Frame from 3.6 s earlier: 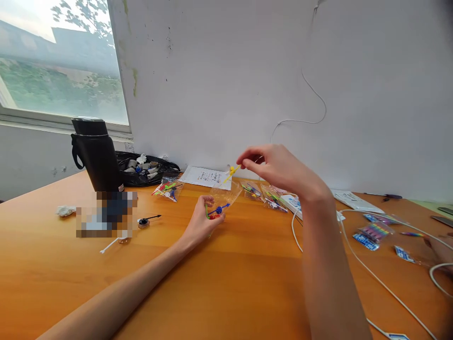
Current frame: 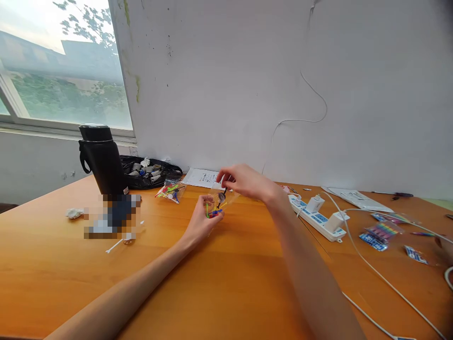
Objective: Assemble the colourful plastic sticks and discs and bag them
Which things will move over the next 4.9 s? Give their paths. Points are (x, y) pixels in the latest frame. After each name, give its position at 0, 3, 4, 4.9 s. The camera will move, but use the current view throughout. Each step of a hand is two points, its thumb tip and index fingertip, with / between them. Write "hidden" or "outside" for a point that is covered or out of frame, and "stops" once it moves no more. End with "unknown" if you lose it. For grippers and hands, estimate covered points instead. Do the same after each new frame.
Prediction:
clear plastic bag of colourful sticks: (216, 204) (213, 211) (216, 200) (220, 213)
black plastic stick with disc: (222, 196) hidden (211, 202) (215, 218)
white plastic stick with disc: (122, 241) (164, 183) (216, 191) hidden
right hand: (227, 184)/(219, 185) (172, 180)/(166, 189) (222, 181)/(220, 183) (226, 185)/(221, 188)

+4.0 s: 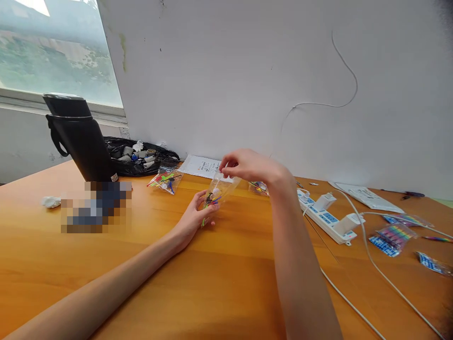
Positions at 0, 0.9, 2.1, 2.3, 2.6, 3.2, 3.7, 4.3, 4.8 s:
clear plastic bag of colourful sticks: (216, 195) (218, 217) (213, 230) (215, 229) (215, 232) (214, 228) (213, 228) (209, 232) (217, 231)
black plastic stick with disc: (210, 197) (215, 217) (208, 233) (210, 234) (209, 234) (208, 230) (206, 231) (203, 233) (212, 234)
left hand: (219, 205)/(213, 192) (213, 208)/(221, 194) (220, 206)/(221, 203) (217, 200)/(218, 200) (216, 200)/(218, 199) (209, 193)/(214, 195) (208, 193)/(213, 193) (212, 195)/(212, 194) (212, 196)/(213, 194)
right hand: (224, 174)/(222, 176) (229, 181)/(222, 183) (231, 203)/(231, 201) (233, 202)/(232, 200) (232, 202)/(230, 198) (238, 198)/(233, 201) (239, 200)/(234, 198) (231, 206)/(232, 200) (236, 200)/(234, 200)

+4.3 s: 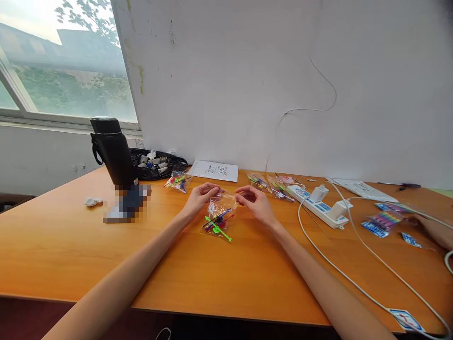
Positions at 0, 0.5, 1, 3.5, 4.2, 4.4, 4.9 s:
clear plastic bag of colourful sticks: (220, 214) (226, 215) (228, 199) (262, 187) stops
clear plastic bag of colourful sticks: (178, 181) (178, 181) (178, 181) (178, 181) (178, 181) (182, 183) (197, 192)
black plastic stick with disc: (214, 220) (222, 221) (224, 203) hidden hidden hidden hidden
left hand: (220, 188)/(220, 189) (220, 190)/(220, 190) (205, 179)/(207, 180) unknown
right hand: (236, 196)/(236, 193) (239, 192)/(238, 194) (229, 204)/(228, 200) (254, 195)/(248, 194) (243, 200)/(237, 202) (240, 204)/(235, 206) (240, 207)/(235, 210)

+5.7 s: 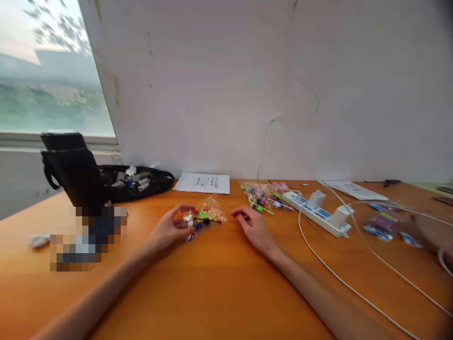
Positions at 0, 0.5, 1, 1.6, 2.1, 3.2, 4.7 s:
clear plastic bag of colourful sticks: (205, 217) (214, 224) (211, 220) (214, 223) (217, 220) (208, 215) (208, 220)
left hand: (200, 231)/(197, 214) (202, 223)/(201, 207) (203, 225)/(202, 209) (205, 226)/(207, 217) (205, 226)/(208, 208) (193, 220)/(202, 201) (202, 230)/(207, 204)
right hand: (239, 215)/(233, 218) (234, 219)/(230, 213) (235, 216)/(233, 212) (236, 218)/(233, 213) (239, 214)/(237, 212) (231, 219)/(228, 221) (226, 228)/(221, 225)

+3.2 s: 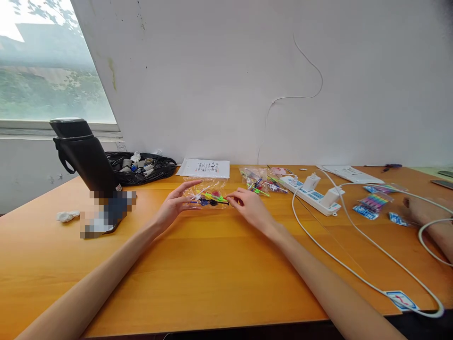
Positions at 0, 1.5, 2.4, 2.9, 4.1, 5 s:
left hand: (195, 198)/(202, 182) (202, 206)/(207, 184) stops
right hand: (229, 197)/(226, 200) (223, 205)/(220, 203) (227, 197)/(222, 196) (224, 198)/(224, 198) (230, 191)/(226, 193) (223, 205)/(219, 197)

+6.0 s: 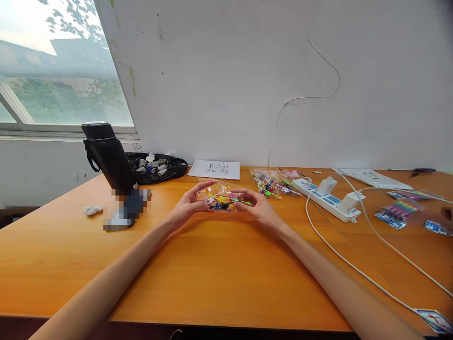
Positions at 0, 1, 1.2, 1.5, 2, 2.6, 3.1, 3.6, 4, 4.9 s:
clear plastic bag of colourful sticks: (217, 197) (218, 196) (213, 193) (206, 187) (198, 183) (211, 193) (214, 193) (217, 195) (219, 196) (222, 200)
bunch of green, black and red sticks with discs: (234, 201) (235, 199) (237, 197) (246, 189) (241, 211) (241, 215) stops
left hand: (211, 204)/(215, 183) (209, 201)/(213, 182) (203, 196)/(207, 179) (192, 190)/(196, 175) (183, 186)/(187, 172) (196, 192)/(203, 177) (199, 195)/(207, 180) (206, 200)/(212, 180) stops
right hand: (234, 204)/(230, 193) (239, 197)/(238, 194) (243, 194)/(242, 191) (252, 188)/(252, 185) (243, 203)/(241, 201) (248, 195)/(247, 197) (237, 200)/(236, 200) (237, 199)/(237, 199) (239, 196)/(233, 195) (231, 211)/(221, 202)

